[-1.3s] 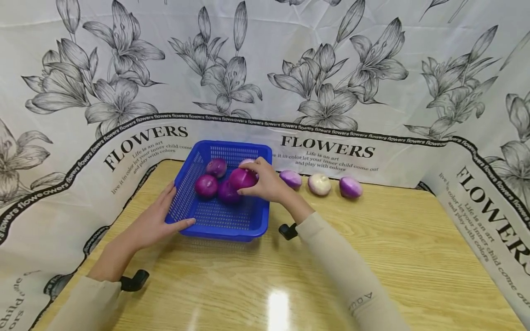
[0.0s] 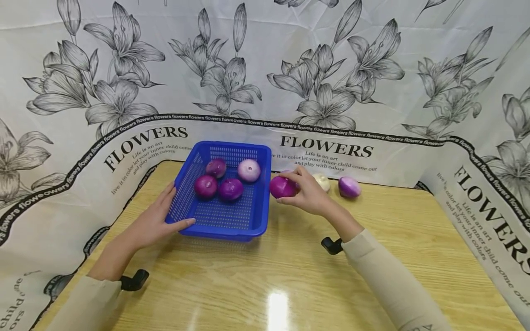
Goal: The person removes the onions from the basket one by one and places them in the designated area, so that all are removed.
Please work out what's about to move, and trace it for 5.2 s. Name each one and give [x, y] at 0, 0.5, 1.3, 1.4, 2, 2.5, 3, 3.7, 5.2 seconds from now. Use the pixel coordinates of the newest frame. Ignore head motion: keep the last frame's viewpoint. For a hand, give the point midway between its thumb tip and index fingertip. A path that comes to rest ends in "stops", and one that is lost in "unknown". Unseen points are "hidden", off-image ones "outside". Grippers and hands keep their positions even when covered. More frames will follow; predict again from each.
magenta onion: [283, 188] [289, 198] [290, 203] stops
right hand: [286, 188] [293, 197] [294, 201] [295, 201] [296, 202] [299, 201] [300, 199] [269, 191] [238, 191]

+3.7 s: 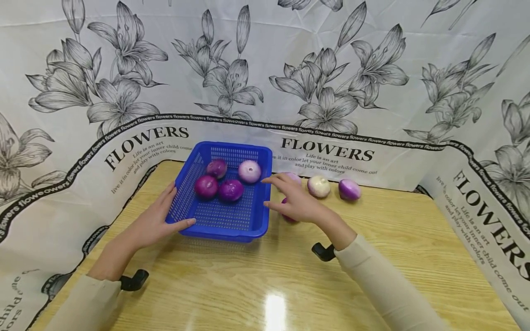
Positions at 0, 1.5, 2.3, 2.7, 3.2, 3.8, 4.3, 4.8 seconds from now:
deep purple onion: [231, 190] [230, 190] [227, 200] [227, 201] [225, 199] [234, 185] [258, 184] [283, 189]
right hand: [271, 192] [239, 192] [234, 201] [235, 201] [233, 198] [243, 187] [268, 186] [292, 190]

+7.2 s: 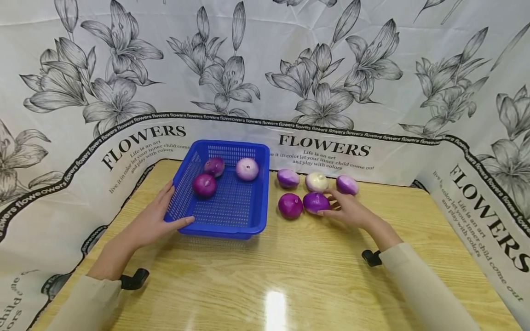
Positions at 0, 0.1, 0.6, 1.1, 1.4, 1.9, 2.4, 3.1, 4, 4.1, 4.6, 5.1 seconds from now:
right hand: [328, 201] [328, 202] [327, 201] [329, 204] [329, 203] [331, 199] [315, 194] [275, 186] [222, 172] [218, 172] [210, 175] [209, 186]

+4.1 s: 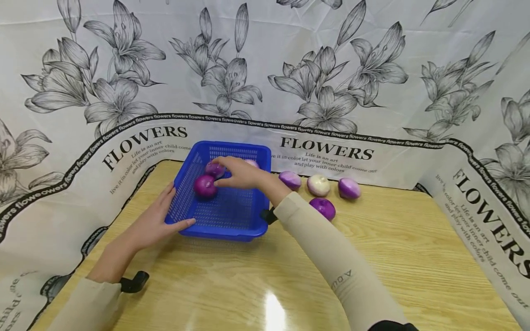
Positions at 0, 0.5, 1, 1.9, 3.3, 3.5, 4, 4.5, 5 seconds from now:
large reddish-purple onion: [205, 186] [205, 186] [204, 188] [198, 205] [248, 192] [259, 192] [291, 198] [324, 202] [349, 205]
right hand: [220, 174] [211, 177] [210, 188] [204, 200] [255, 190] [266, 189] [298, 195] [331, 198] [356, 200]

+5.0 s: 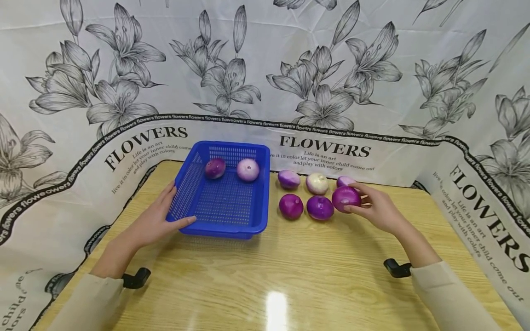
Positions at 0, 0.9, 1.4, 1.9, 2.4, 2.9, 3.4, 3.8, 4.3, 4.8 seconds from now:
large reddish-purple onion: [346, 200] [357, 212] stops
right hand: [354, 196] [362, 207] [364, 207] [367, 209] [364, 205] [343, 201] [311, 193] [286, 185] [264, 170] [250, 171]

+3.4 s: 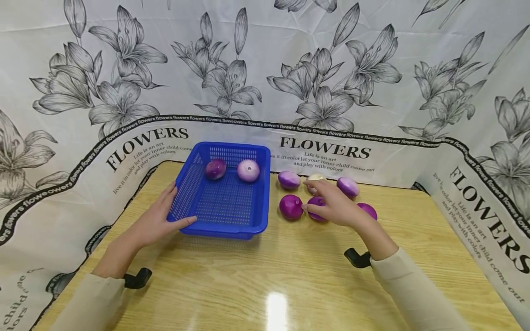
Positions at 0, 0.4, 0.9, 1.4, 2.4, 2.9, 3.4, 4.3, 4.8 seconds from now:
pale lilac onion: [248, 171] [248, 171] [248, 171] [247, 171] [241, 177] [237, 186] [238, 184] [249, 169] [270, 180]
right hand: [312, 194] [286, 186] [264, 171] [250, 172] [249, 176] [247, 184] [243, 184] [254, 170] [276, 181]

